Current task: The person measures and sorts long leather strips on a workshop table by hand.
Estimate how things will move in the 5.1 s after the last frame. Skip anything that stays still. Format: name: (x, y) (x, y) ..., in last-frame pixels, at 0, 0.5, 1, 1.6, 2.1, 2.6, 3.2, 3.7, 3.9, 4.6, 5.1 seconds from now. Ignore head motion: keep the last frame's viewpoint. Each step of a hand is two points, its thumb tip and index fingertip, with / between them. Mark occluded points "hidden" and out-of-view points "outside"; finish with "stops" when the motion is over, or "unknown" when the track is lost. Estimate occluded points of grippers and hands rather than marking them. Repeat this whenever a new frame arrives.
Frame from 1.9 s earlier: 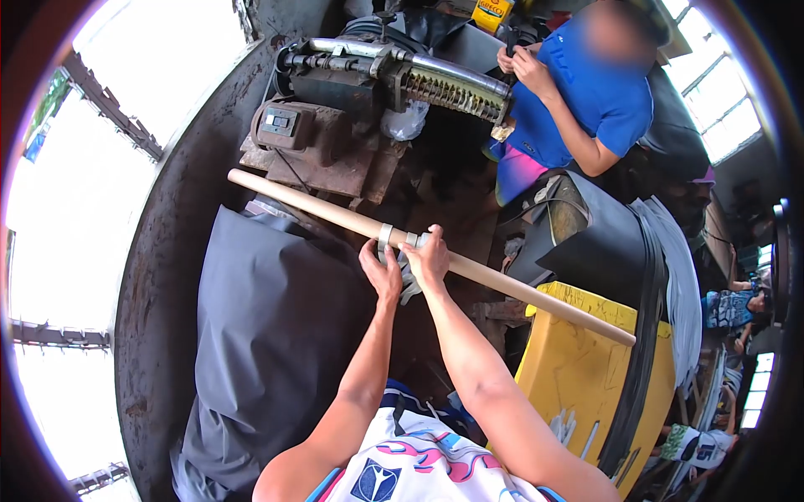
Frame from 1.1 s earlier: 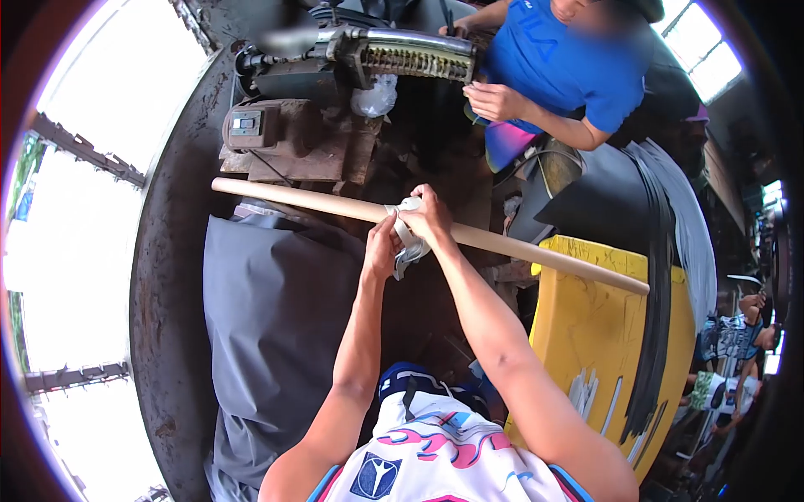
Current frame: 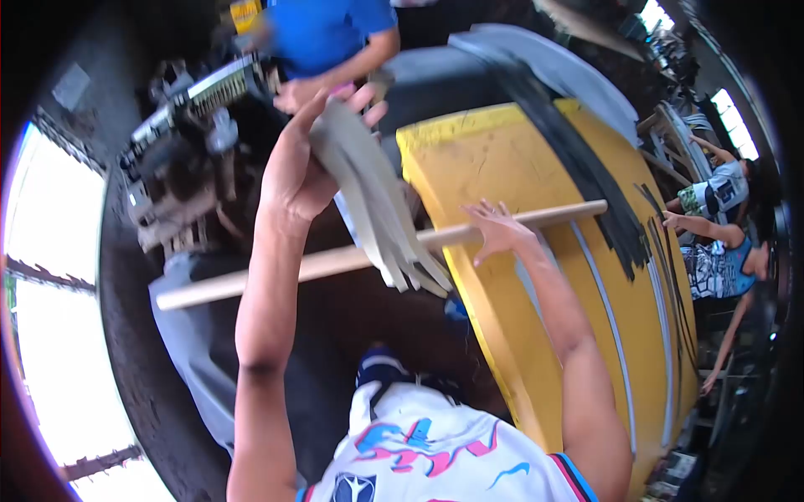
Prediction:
bundle of light grey leather strips: (342, 141) (258, 124) (200, 157) (266, 197) (256, 192) (265, 254) (264, 257) stops
long wooden pole: (408, 246) (390, 225) (364, 200) (342, 198) (330, 189) (326, 202) stops
left hand: (319, 90)/(349, 85) (235, 92)/(288, 81) (164, 124)/(209, 94) (237, 177)/(265, 167) (232, 174)/(257, 166) (243, 177)/(268, 172) (242, 181)/(263, 176) (241, 178)/(264, 171) (239, 179)/(260, 171) stops
right hand: (476, 246)/(467, 199) (453, 214)/(444, 193) (402, 188)/(392, 172) (381, 179)/(372, 165) (366, 173)/(357, 155) (328, 219)/(315, 213) (328, 222)/(319, 219) (330, 222)/(322, 216) (332, 222)/(320, 216) (335, 222)/(316, 214) (330, 229)/(323, 223)

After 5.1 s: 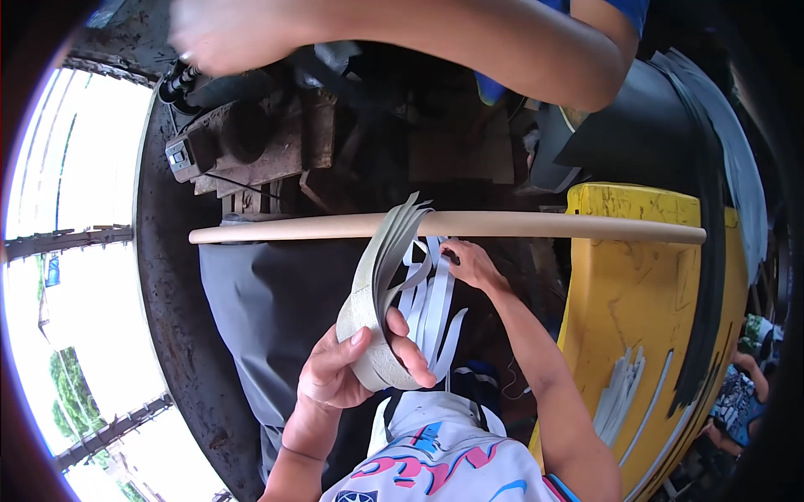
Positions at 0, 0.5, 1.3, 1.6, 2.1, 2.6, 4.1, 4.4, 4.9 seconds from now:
bundle of light grey leather strips: (374, 351) (364, 351) (345, 352) (338, 351) (334, 350) (355, 356) (397, 295) (346, 310) (319, 304)
left hand: (353, 329)/(400, 320) (347, 322)/(397, 318) (328, 309)/(373, 305) (323, 307)/(368, 301) (326, 306)/(369, 296) (358, 309)/(399, 308) (376, 264)/(397, 257) (364, 262)/(391, 255) (344, 258)/(370, 249)
right hand: (451, 262)/(444, 250) (451, 257)/(440, 245) (452, 264)/(439, 244) (461, 257)/(458, 239) (462, 254)/(458, 251) (455, 263)/(441, 248) (439, 264)/(441, 263) (444, 224)/(430, 224) (430, 241)/(428, 240)

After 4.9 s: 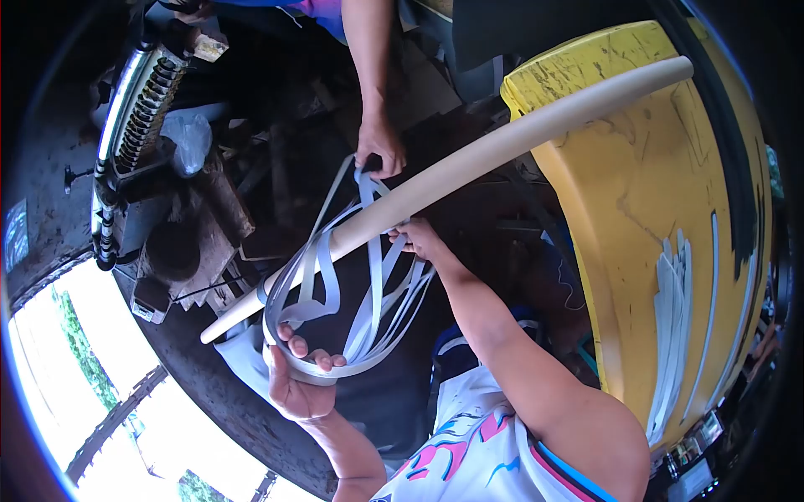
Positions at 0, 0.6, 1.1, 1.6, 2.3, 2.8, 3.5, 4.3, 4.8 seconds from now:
bundle of light grey leather strips: (304, 369) (290, 376) (296, 377) (291, 402) (253, 438) outside hidden hidden hidden
left hand: (269, 351)/(281, 332) (252, 360)/(264, 343) (256, 357)/(270, 337) (250, 381)/(271, 355) (194, 428)/(213, 419) unknown
right hand: (394, 226)/(393, 226) (413, 218)/(412, 219) (442, 198)/(453, 202) (454, 248)/(461, 240) (275, 333)/(257, 319) (74, 439)/(41, 390) unknown

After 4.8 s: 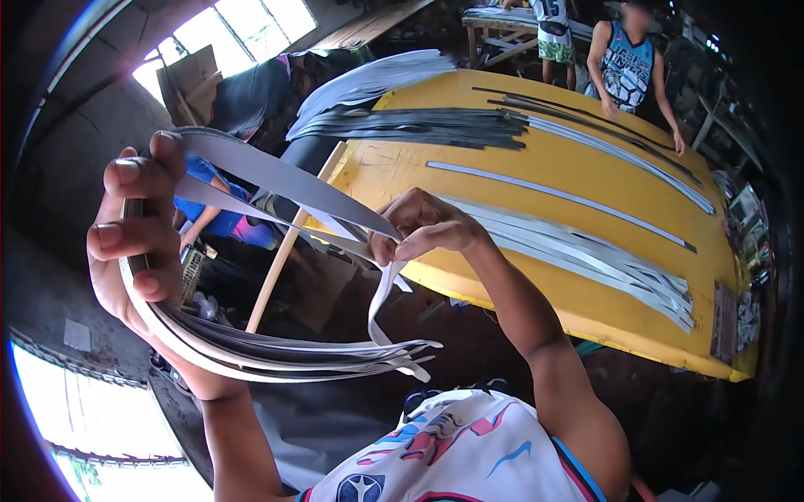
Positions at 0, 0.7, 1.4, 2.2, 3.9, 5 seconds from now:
bundle of light grey leather strips: (133, 226) (66, 249) (71, 259) (78, 247) (37, 194) hidden
left hand: (122, 171)/(151, 134) (63, 194)/(78, 163) (59, 212)/(60, 200) (74, 212)/(47, 225) unknown
right hand: (411, 261)/(391, 260) (426, 253)/(406, 257) (402, 271)/(389, 264) (427, 286)/(428, 272) (445, 204)/(429, 198) (694, 139)/(709, 128)

